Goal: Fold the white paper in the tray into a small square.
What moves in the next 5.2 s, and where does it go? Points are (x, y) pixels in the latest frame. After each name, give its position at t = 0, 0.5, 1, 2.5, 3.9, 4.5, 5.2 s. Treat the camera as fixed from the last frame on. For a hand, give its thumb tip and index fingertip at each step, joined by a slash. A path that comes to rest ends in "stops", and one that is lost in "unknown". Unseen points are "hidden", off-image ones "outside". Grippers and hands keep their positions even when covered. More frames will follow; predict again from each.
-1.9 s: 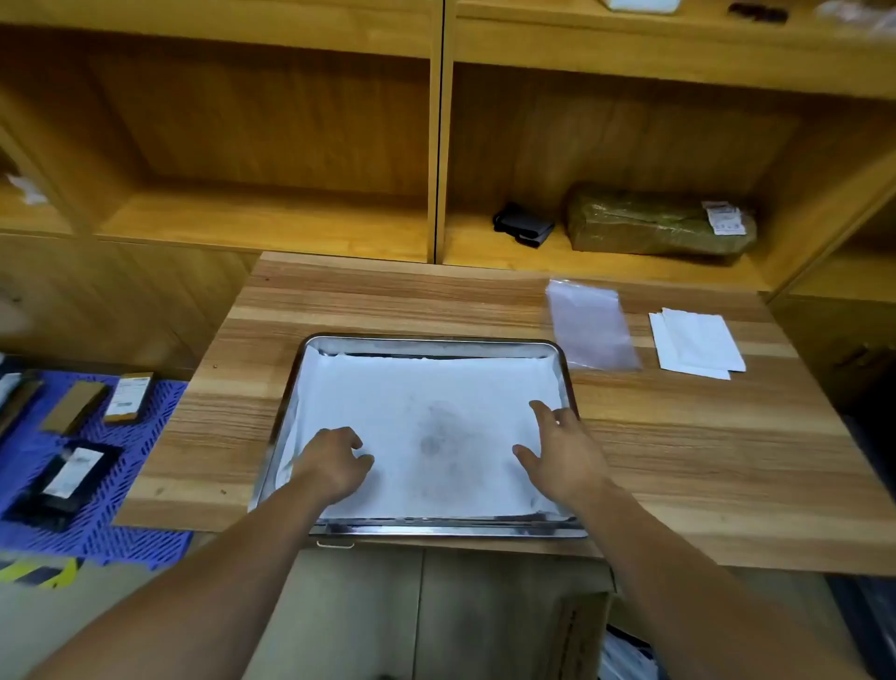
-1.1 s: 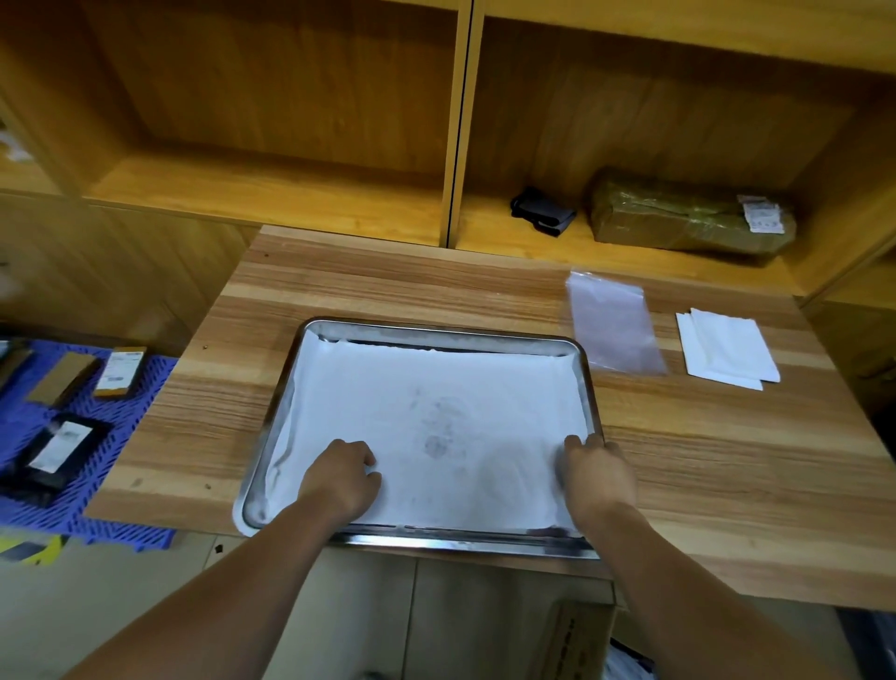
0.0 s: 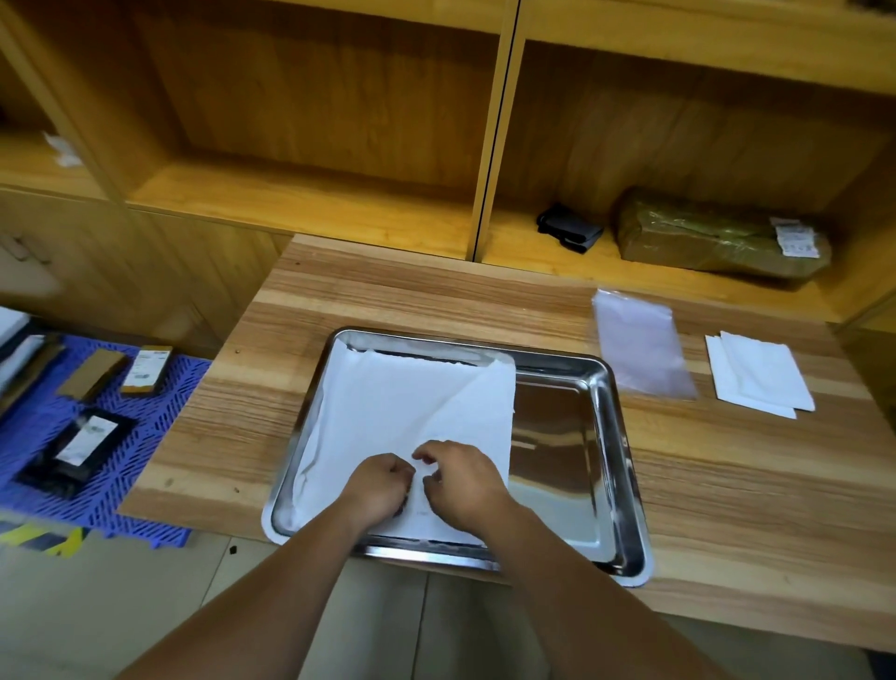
white paper sheet: (409, 435) (411, 442) (397, 442) (441, 435) (444, 438) (443, 421) (440, 417)
left hand: (404, 471)/(409, 487) (411, 498)/(408, 488) (398, 511)/(393, 505) (402, 463)/(420, 422) (396, 491)/(390, 491) (398, 391)/(406, 399) (405, 450)/(389, 448)
right hand: (436, 471)/(421, 452) (478, 418)/(467, 412) (417, 371)/(412, 352) (420, 389)/(394, 400) (482, 488)/(485, 492) (489, 414)/(489, 415) (422, 461)/(420, 411)

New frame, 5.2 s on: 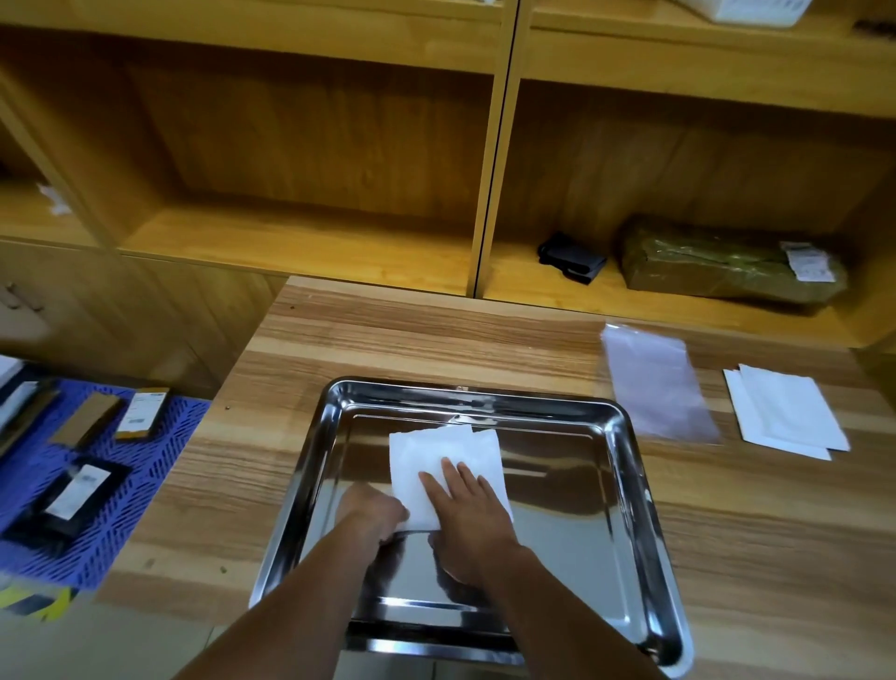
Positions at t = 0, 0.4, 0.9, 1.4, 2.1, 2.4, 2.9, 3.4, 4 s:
white paper sheet: (445, 474) (450, 479) (488, 417) (402, 537) (573, 514) (590, 502) (541, 524) (509, 556) (502, 484)
left hand: (409, 514)/(391, 511) (393, 491)/(401, 511) (374, 508)/(397, 501) (345, 484)/(354, 490) (361, 501)/(362, 509) (393, 509)/(399, 505) (524, 476)/(513, 475) (505, 516)/(517, 491) (449, 476)/(453, 457)
right hand: (427, 528)/(423, 470) (448, 519)/(433, 490) (480, 448)/(479, 417) (400, 610)/(372, 566) (545, 566)/(533, 513) (561, 501)/(555, 483) (537, 454)/(517, 452) (512, 491)/(513, 429) (549, 486)/(537, 477)

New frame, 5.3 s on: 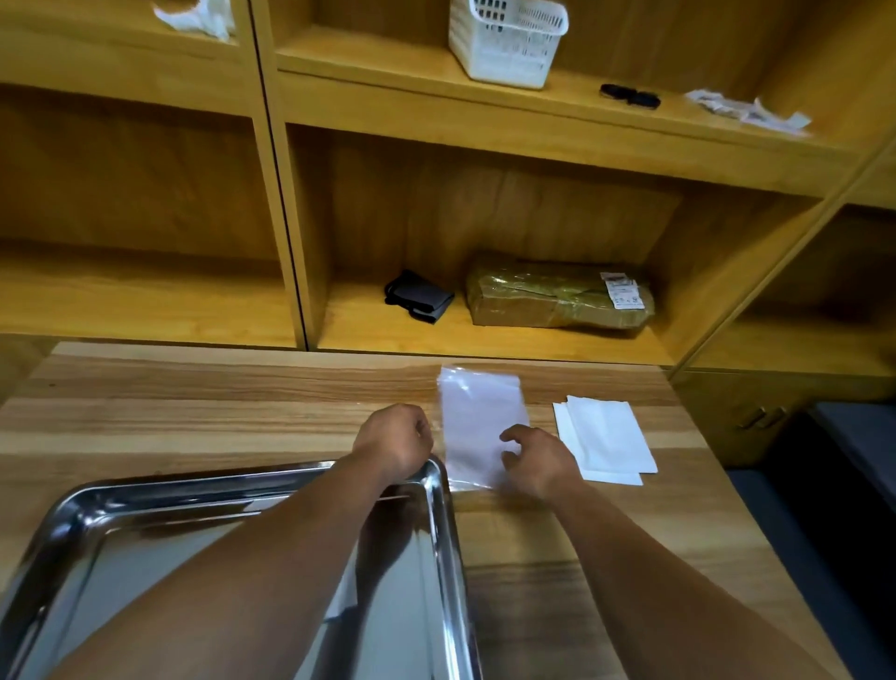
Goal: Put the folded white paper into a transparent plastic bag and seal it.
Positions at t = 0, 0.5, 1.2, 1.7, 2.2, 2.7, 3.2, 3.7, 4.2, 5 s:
transparent zip plastic bag: (483, 426) (483, 426) (483, 426) (484, 423) (373, 420) (290, 479) (269, 557) (216, 615) (217, 588) (235, 525)
left hand: (425, 433)/(426, 441) (445, 429)/(447, 434) (441, 407)/(448, 411) (442, 399)/(459, 381) (357, 395)/(363, 387) (228, 460)/(241, 448) (236, 483)/(227, 496) (243, 508)/(197, 547) (207, 501)/(176, 537) (131, 497)/(139, 517)
right hand: (506, 452)/(501, 435) (486, 461)/(493, 422) (507, 430)/(499, 428) (510, 415)/(530, 385) (440, 373)/(453, 329) (344, 438)/(344, 430) (281, 508)/(302, 510) (214, 568)/(237, 573) (218, 538)/(221, 555) (320, 484)/(304, 504)

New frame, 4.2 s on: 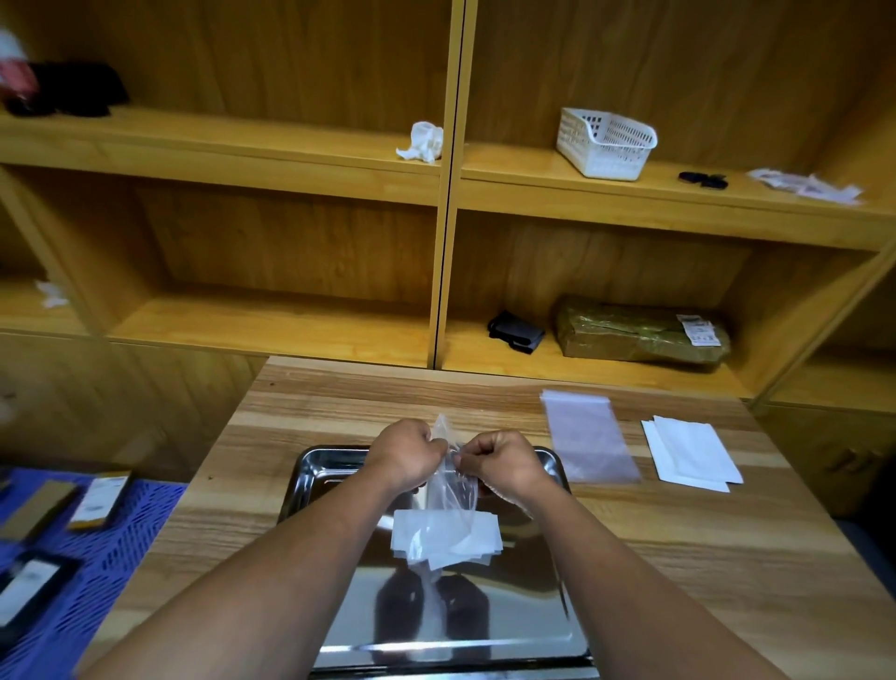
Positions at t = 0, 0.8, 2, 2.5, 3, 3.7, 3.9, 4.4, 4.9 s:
white paper sheet: (447, 537) (447, 537) (434, 535) (452, 512) (458, 449) (468, 475) (462, 485) (446, 485) (436, 479)
transparent zip plastic bag: (448, 494) (453, 459) (388, 471) (387, 480) (399, 485) (423, 496) (410, 491) (421, 490) (426, 489)
left hand: (441, 439)/(431, 456) (401, 432)/(410, 442) (368, 440)/(373, 447) (363, 451)/(368, 458) (378, 451)/(379, 457) (408, 451)/(413, 458) (406, 450)/(413, 456) (419, 443)/(419, 449) (424, 441)/(424, 449)
right hand: (452, 460)/(456, 469) (503, 439)/(497, 447) (445, 518)/(445, 499) (459, 492)/(453, 484) (461, 440)/(454, 426) (463, 459)/(458, 462) (467, 481)/(452, 472) (449, 464)/(437, 447) (451, 462)/(450, 442)

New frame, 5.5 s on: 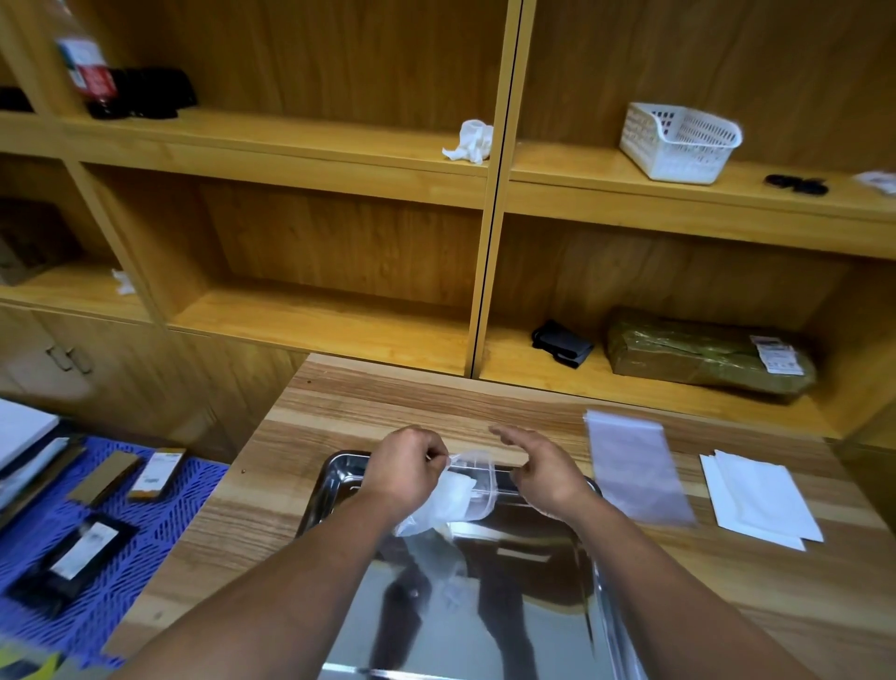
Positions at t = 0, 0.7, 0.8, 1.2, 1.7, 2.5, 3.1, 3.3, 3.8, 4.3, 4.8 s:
white paper sheet: (441, 501) (468, 500) (475, 498) (466, 501) (459, 518) (472, 532) (481, 532) (472, 526) (466, 518) (463, 510) (467, 525)
transparent zip plastic bag: (451, 496) (471, 489) (477, 487) (476, 490) (468, 508) (484, 521) (498, 519) (486, 514) (481, 507) (476, 496) (473, 515)
left hand: (442, 454)/(447, 459) (440, 479)/(442, 456) (434, 465)/(440, 455) (444, 453)/(444, 457) (463, 460)/(465, 465) (483, 477)/(478, 480) (482, 474)/(463, 471) (468, 468)/(451, 466) (450, 470)/(449, 469) (452, 454)/(458, 458) (470, 457)/(469, 459)
right hand: (516, 474)/(487, 435) (507, 444)/(502, 443) (515, 441)/(510, 438) (530, 453)/(532, 456) (483, 480)/(483, 460) (501, 484)/(507, 487) (531, 483)/(563, 490) (536, 473)/(538, 479) (544, 466)/(549, 475) (539, 472)/(533, 440) (487, 471)/(489, 459)

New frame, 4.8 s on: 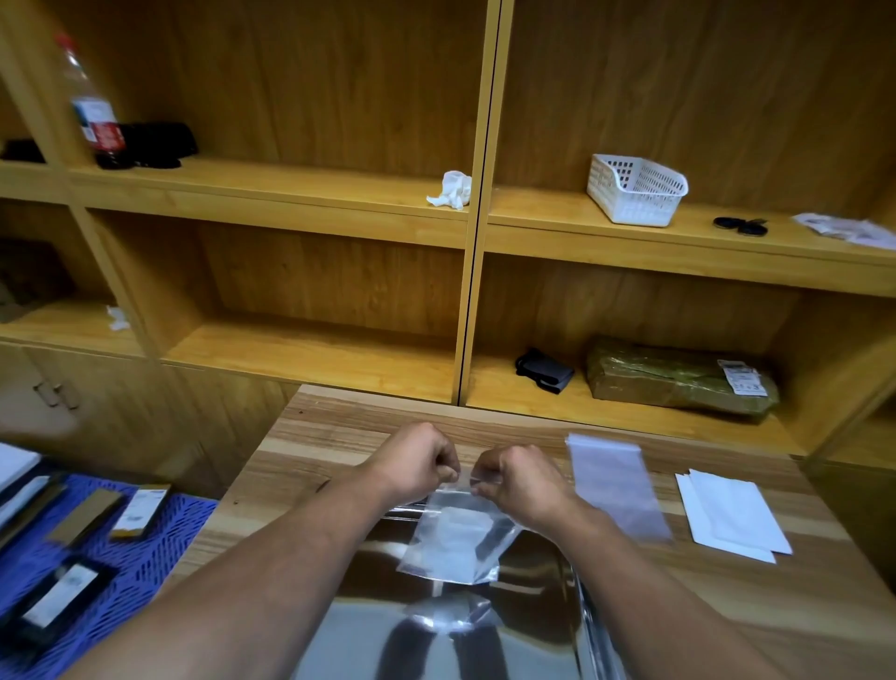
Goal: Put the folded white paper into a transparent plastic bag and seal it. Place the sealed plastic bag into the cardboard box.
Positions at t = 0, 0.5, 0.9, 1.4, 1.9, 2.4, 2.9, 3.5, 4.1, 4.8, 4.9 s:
white paper sheet: (454, 543) (467, 535) (479, 513) (503, 510) (541, 528) (694, 657) outside outside outside stops
transparent zip plastic bag: (459, 533) (477, 525) (488, 495) (511, 481) (556, 501) (717, 630) outside outside outside stops
left hand: (455, 478)/(455, 480) (452, 479)/(447, 480) (443, 445)/(430, 448) (474, 454)/(478, 459) (520, 463)/(517, 472) (714, 603)/(717, 605) outside outside outside outside (683, 665)/(684, 674)
right hand: (471, 492)/(473, 480) (508, 494)/(506, 496) (544, 458)/(538, 461) (571, 422)/(559, 435) (577, 507)/(584, 505) outside/(825, 673) outside outside outside outside outside

